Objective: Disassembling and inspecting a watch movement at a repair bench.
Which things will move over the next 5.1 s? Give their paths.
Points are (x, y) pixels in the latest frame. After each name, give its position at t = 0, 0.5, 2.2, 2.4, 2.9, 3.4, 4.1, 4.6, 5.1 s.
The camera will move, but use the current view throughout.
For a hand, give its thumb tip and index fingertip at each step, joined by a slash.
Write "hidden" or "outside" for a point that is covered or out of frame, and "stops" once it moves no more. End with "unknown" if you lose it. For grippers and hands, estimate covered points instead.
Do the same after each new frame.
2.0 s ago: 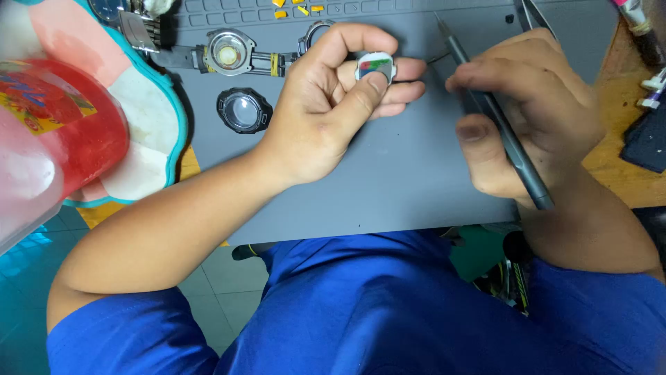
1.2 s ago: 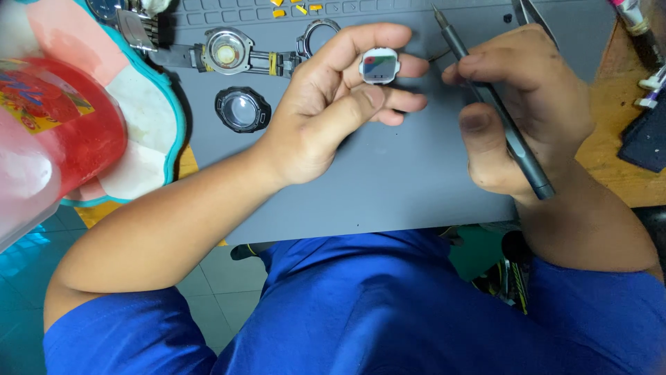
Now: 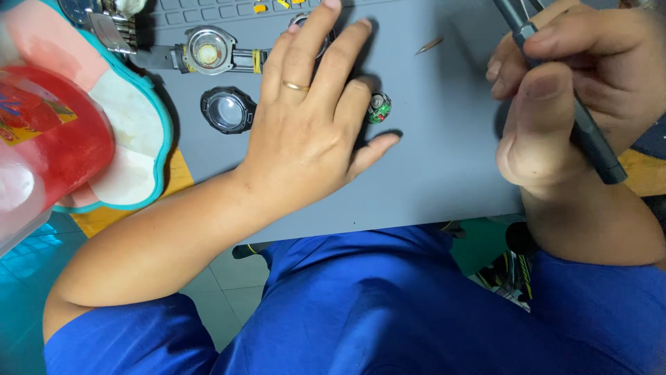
round green watch movement: (378, 107) (378, 107) (378, 107) (378, 107) (378, 107) (378, 107) (378, 107) (376, 95) (374, 83)
dark grey precision screwdriver handle: (562, 89) (537, 100) (461, 77) (456, 72) (461, 77) (464, 107) (522, 90) (523, 79) (531, 76)
grey steel screwdriver bit: hidden (402, 61) hidden hidden (440, 18) stops
brass-coloured screwdriver bit: (429, 46) (429, 46) (429, 46) (429, 46) (411, 54) (386, 99) (381, 86) (372, 75) (401, 78)
left hand: (406, 135)/(353, 94) (394, 108)/(379, 58) (267, 60)/outside (268, 52)/outside (348, 80)/(354, 58) (366, 98)/(377, 94) (363, 85)/(373, 91) (373, 92)/(371, 70) (365, 104)/(362, 68)
right hand: (546, 76)/(550, 48) (525, 80)/(480, 81) (450, 28)/(438, 34) (452, 37)/(435, 45) (436, 42)/(436, 60) (435, 116)/(431, 98) (499, 85)/(454, 66) (503, 78)/(461, 50) (466, 83)/(466, 60)

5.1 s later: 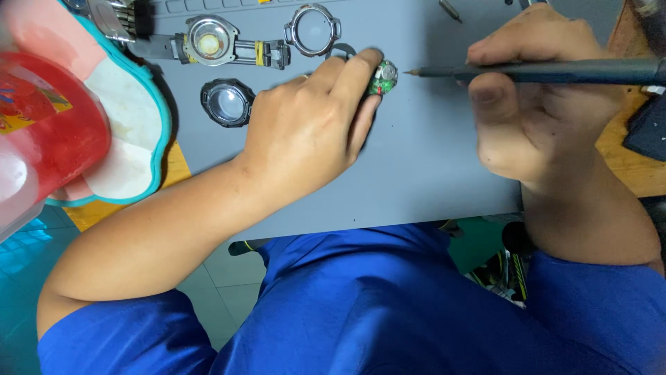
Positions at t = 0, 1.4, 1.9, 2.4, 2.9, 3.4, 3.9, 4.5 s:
dark grey precision screwdriver handle: (546, 72) (486, 95) (457, 124) (479, 100) (462, 117) (472, 106) (484, 99) (479, 93)
brass-coloured screwdriver bit: (412, 72) (392, 87) (390, 88) (392, 86) (384, 88) (389, 92) (403, 90) (395, 91)
right hand: (480, 78)/(479, 55) (414, 95)/(437, 77) (401, 116)/(407, 93) (428, 109)/(451, 71) (421, 125)/(465, 76) (435, 114)/(483, 59) (448, 104)/(511, 38) (451, 100)/(494, 44)

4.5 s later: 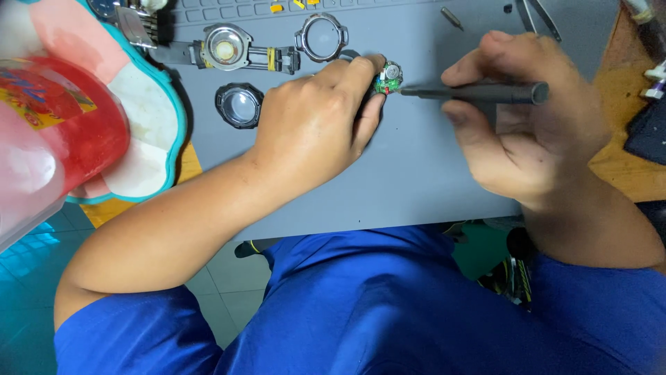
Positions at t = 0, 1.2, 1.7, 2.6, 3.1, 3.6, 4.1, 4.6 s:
dark grey precision screwdriver handle: (478, 93) (471, 97) (479, 104) outside outside outside (539, 8) (509, 97)
brass-coloured screwdriver bit: (400, 92) (400, 102) (401, 98) outside outside outside (399, 2) (394, 94)
left hand: (378, 100)/(376, 67) (374, 110)/(369, 78) (377, 105)/(373, 72) (392, 82)/outside (407, 77)/outside (410, 78)/outside (408, 90)/outside (397, 114)/(372, 58)
right hand: (452, 100)/(491, 47) (450, 107)/(481, 58) (444, 111)/(490, 56) outside outside outside (533, 5)/outside (477, 100)/(505, 73)

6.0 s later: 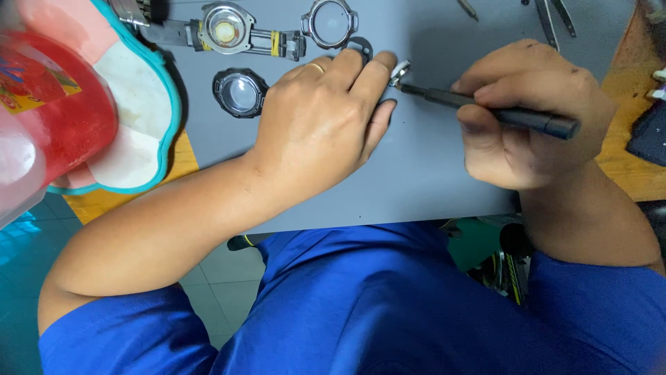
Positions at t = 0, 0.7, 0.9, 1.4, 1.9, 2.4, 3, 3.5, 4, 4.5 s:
round green watch movement: (399, 74) (399, 61) (398, 61) (406, 61) (404, 60) (403, 61) (403, 61) (404, 58) (407, 73) (405, 78)
dark grey precision screwdriver handle: (491, 108) (524, 105) (514, 81) (534, 85) (529, 82) (519, 77) (515, 67) (500, 82) (520, 98) (514, 100)
brass-coloured screwdriver bit: (398, 85) (423, 85) (420, 50) (426, 67) (421, 63) (421, 65) (426, 64) (429, 66) (443, 89) (441, 96)
left hand: (390, 103)/(385, 55) (388, 83)/(366, 71) (392, 97)/(366, 84) (398, 82)/(402, 37) (397, 80)/(396, 39) (397, 82)/(396, 39) (397, 82)/(397, 42) (396, 83)/(397, 37) (400, 98)/(401, 51) (398, 103)/(400, 56)
right hand: (458, 110)/(480, 94) (489, 94)/(507, 86) (482, 76)/(506, 62) (506, 73)/(520, 70) (498, 73)/(519, 64) (461, 89)/(503, 59) (476, 81)/(658, 32) (482, 91)/(563, 76) (494, 110)/(561, 102) (503, 110)/(587, 100)

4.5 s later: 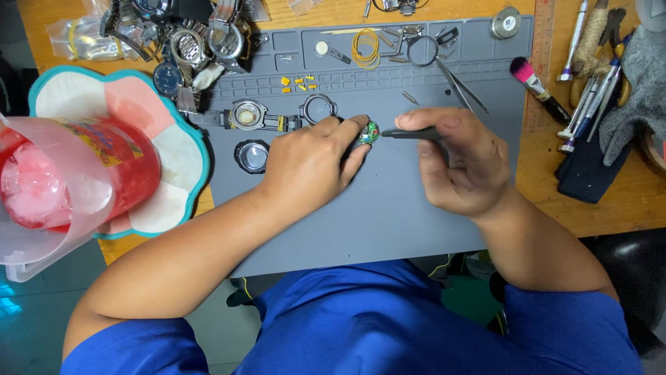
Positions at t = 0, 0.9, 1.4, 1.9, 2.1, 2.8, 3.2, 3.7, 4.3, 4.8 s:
dark grey precision screwdriver handle: (418, 133) (420, 132) (435, 139) (437, 126) (437, 129) (449, 128) (435, 93) (428, 84) (431, 86) (459, 109)
brass-coloured screwdriver bit: (379, 133) (381, 129) (379, 128) (378, 129) (377, 129) (379, 128) (361, 86) (357, 84) (361, 85) (379, 116)
left hand: (365, 148)/(364, 119) (366, 145)/(365, 118) (366, 145)/(363, 117) (365, 144)/(362, 116) (365, 143)/(362, 115) (365, 143)/(362, 117) (365, 145)/(356, 114) (367, 129)/(340, 69) (371, 133)/(350, 78) (375, 149)/(349, 82)
right hand: (421, 142)/(443, 127) (423, 139)/(446, 126) (411, 142)/(443, 103) (409, 134)/(444, 97) (410, 134)/(429, 104) (426, 130)/(452, 98) (419, 97)/(444, 87) (415, 85)/(434, 77) (420, 83)/(436, 79) (451, 104)/(463, 100)

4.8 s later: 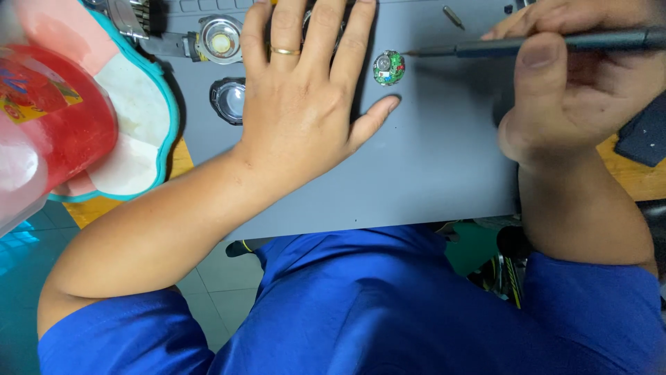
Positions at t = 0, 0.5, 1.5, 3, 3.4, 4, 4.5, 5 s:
dark grey precision screwdriver handle: (543, 45) (501, 83) (490, 93) (467, 104) (473, 90) (476, 93) (476, 88) (480, 104)
brass-coloured screwdriver bit: (410, 53) (397, 84) stops
left hand: (395, 101)/outside (369, 79)/(385, 47) (376, 88)/(370, 52) stops
right hand: (533, 37)/(552, 29) (472, 78)/(493, 65) (449, 89)/(479, 76) (435, 118)/(437, 82) (442, 104)/(476, 51) (447, 100)/(514, 36) (447, 100)/(490, 39) (438, 109)/(484, 52)

